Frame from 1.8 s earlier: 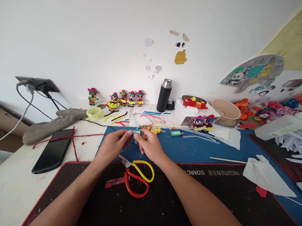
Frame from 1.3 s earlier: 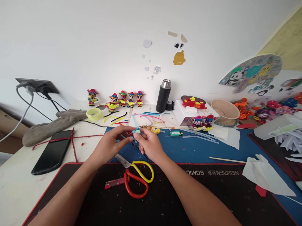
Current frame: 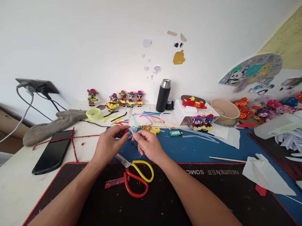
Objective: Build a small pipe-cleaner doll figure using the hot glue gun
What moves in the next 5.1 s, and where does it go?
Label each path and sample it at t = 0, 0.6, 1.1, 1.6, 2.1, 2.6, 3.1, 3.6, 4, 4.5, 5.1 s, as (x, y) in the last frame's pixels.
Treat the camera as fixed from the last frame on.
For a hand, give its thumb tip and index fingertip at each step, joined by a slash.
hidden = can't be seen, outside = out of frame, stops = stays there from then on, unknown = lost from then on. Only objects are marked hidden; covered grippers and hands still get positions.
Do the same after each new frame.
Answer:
left hand: (131, 132)/(130, 128) (131, 132)/(130, 129) (133, 132)/(131, 130) (134, 132)/(132, 131) (134, 132)/(133, 132) (134, 132)/(132, 135) (135, 133)/(133, 139) (136, 134)/(134, 134) (136, 133)/(133, 129) (135, 134)/(132, 131) (135, 136)/(132, 132)

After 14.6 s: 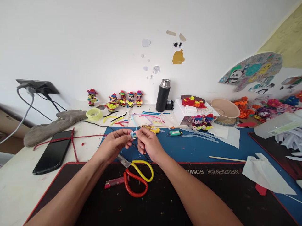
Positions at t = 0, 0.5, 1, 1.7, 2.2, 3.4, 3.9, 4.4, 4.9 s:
light blue pipe-cleaner piece: (134, 134) (133, 133) (134, 133) (134, 133) (135, 134) (130, 131) (125, 130) stops
left hand: (134, 136)/(133, 133) (134, 135)/(133, 132) (136, 137)/(133, 134) (138, 138)/(135, 136) (138, 140)/(136, 138) (128, 131)/(126, 129) (123, 127)/(122, 125) (121, 127)/(120, 125) (123, 129)/(123, 127)
right hand: (135, 129)/(138, 137) (135, 129)/(137, 137) (133, 133)/(135, 135) (133, 133)/(135, 135) (134, 133)/(137, 135) (140, 126)/(143, 133) (138, 154)/(144, 160) (132, 171)/(133, 171) (154, 139)/(157, 139)

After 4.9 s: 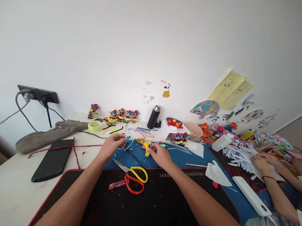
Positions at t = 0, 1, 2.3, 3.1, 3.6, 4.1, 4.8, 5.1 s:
left hand: (129, 138)/(126, 137) (130, 139)/(127, 138) (131, 141)/(127, 140) (132, 142)/(129, 141) stops
right hand: (148, 149)/(150, 149) (150, 142)/(152, 149) (148, 147)/(143, 152) (146, 139)/(140, 144) (146, 140)/(142, 148) (143, 143)/(141, 152) stops

